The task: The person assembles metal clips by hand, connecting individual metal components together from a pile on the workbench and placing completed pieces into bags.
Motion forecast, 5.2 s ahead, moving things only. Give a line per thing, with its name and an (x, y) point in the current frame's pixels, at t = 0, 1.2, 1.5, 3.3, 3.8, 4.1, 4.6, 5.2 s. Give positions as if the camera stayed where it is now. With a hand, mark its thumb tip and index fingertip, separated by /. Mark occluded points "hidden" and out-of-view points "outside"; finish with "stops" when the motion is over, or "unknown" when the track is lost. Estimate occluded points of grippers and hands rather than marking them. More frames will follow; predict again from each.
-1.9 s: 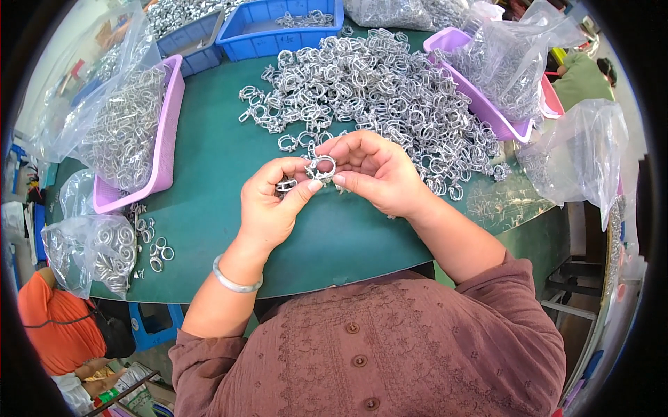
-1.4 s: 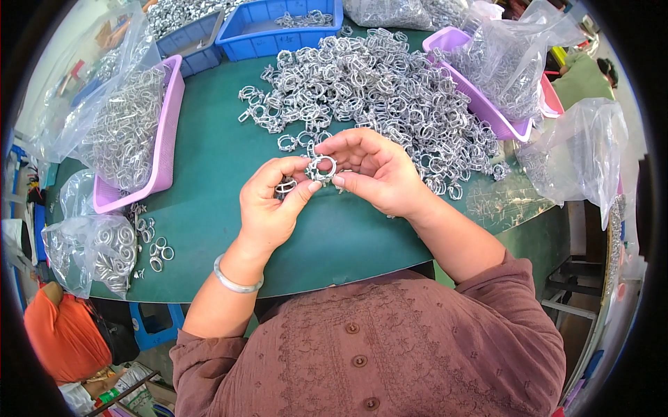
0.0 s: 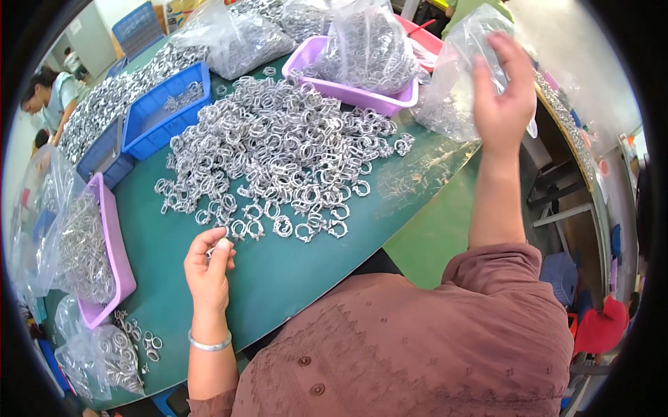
bunch of silver metal ring clips: (212, 251) (215, 255) (215, 255) (223, 254) (222, 254) (217, 254) (227, 261) (227, 262)
silver metal ring clip: hidden (236, 224) (232, 239) stops
left hand: (222, 241)/(222, 232) (225, 244)/(216, 218) (233, 245)/(230, 234) (235, 245)/(239, 236) (233, 243)/(235, 233) (226, 239)/(228, 226) stops
right hand: (474, 63)/(482, 42) (247, 211)/(240, 218) (239, 221)/(238, 230) (243, 231)/(243, 232) (245, 232)/(245, 233) (249, 240)/(245, 230) (248, 240)/(235, 226) (247, 235)/(236, 221)

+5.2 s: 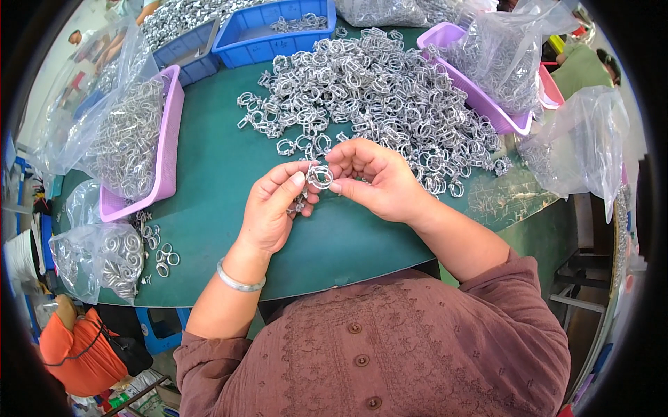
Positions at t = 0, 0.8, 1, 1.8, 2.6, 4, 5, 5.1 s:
bunch of silver metal ring clips: (299, 202) (291, 199) (279, 197) (293, 200) (312, 208) (292, 191) (307, 212) (307, 213)
silver metal ring clip: (319, 177) (308, 175) (293, 170) hidden hidden hidden hidden hidden
left hand: (300, 175)/(312, 166) (291, 171)/(300, 165) (274, 166)/(284, 159) (292, 176)/(300, 168) (316, 181)/(325, 189) (318, 189)/(311, 167) (305, 175)/(324, 190) (304, 175)/(324, 190)
right hand: (336, 183)/(329, 164) (343, 173)/(338, 153) (341, 175)/(336, 167) (333, 175)/(330, 163) (333, 185)/(327, 158) (341, 180)/(331, 151) (343, 175)/(328, 160) (343, 176)/(328, 161)

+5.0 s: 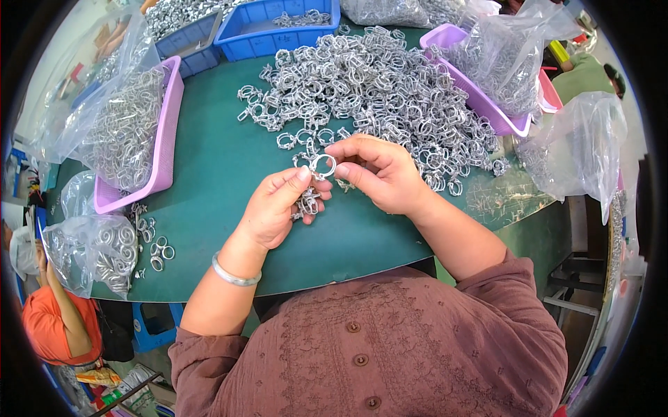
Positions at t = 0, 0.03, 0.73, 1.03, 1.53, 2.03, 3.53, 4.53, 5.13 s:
bunch of silver metal ring clips: (306, 204) (306, 206) (298, 184) (170, 107) hidden hidden hidden hidden hidden
silver metal ring clip: (322, 166) (322, 167) (304, 164) hidden hidden hidden hidden hidden hidden
silver metal ring clip: hidden hidden hidden (349, 183) (341, 177) (343, 180) (325, 164) (627, 137) hidden
left hand: (305, 166)/(323, 183) (305, 167)/(323, 183) (286, 152)/(308, 160) (147, 71)/(172, 71) (90, 62)/(83, 56) (286, 151)/(289, 125) (318, 181)/(315, 155) (307, 184)/(310, 163) (309, 176)/(311, 159)
right hand: (343, 168)/(329, 152) (344, 169)/(329, 154) (344, 180)/(330, 171) (350, 171)/(339, 162) (341, 171)/(333, 166) (344, 172)/(332, 166) (339, 174)/(334, 151) (623, 142)/(632, 143) (394, 138)/(399, 124)

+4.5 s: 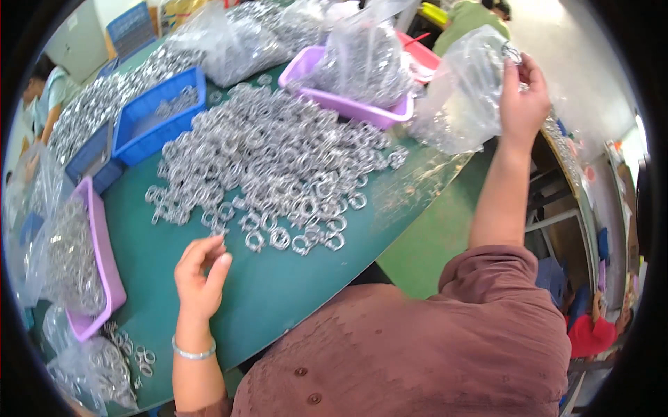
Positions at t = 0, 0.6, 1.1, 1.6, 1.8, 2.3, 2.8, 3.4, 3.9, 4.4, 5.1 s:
silver metal ring clip: hidden hidden (236, 208) (222, 236) (221, 237) (222, 231) (225, 232) (228, 236) (225, 233) (226, 236) (234, 226)
left hand: (224, 258)/(219, 240) (223, 250)/(220, 236) (233, 252)/(219, 224) (227, 247)/(212, 223) (225, 246)/(214, 229) (224, 245)/(219, 230) (225, 246)/(219, 229) (224, 246)/(221, 234) (221, 245)/(219, 233) (221, 246)/(221, 235) (232, 239)/(228, 226)
right hand: (507, 62)/(520, 55) (278, 186)/(278, 172) (247, 207)/(241, 199) (230, 235)/(230, 230) (230, 237)/(229, 231) (234, 238)/(230, 229) (237, 241)/(222, 224) (237, 243)/(222, 230) (238, 241)/(223, 226) (238, 244)/(222, 228) (245, 235)/(231, 217)

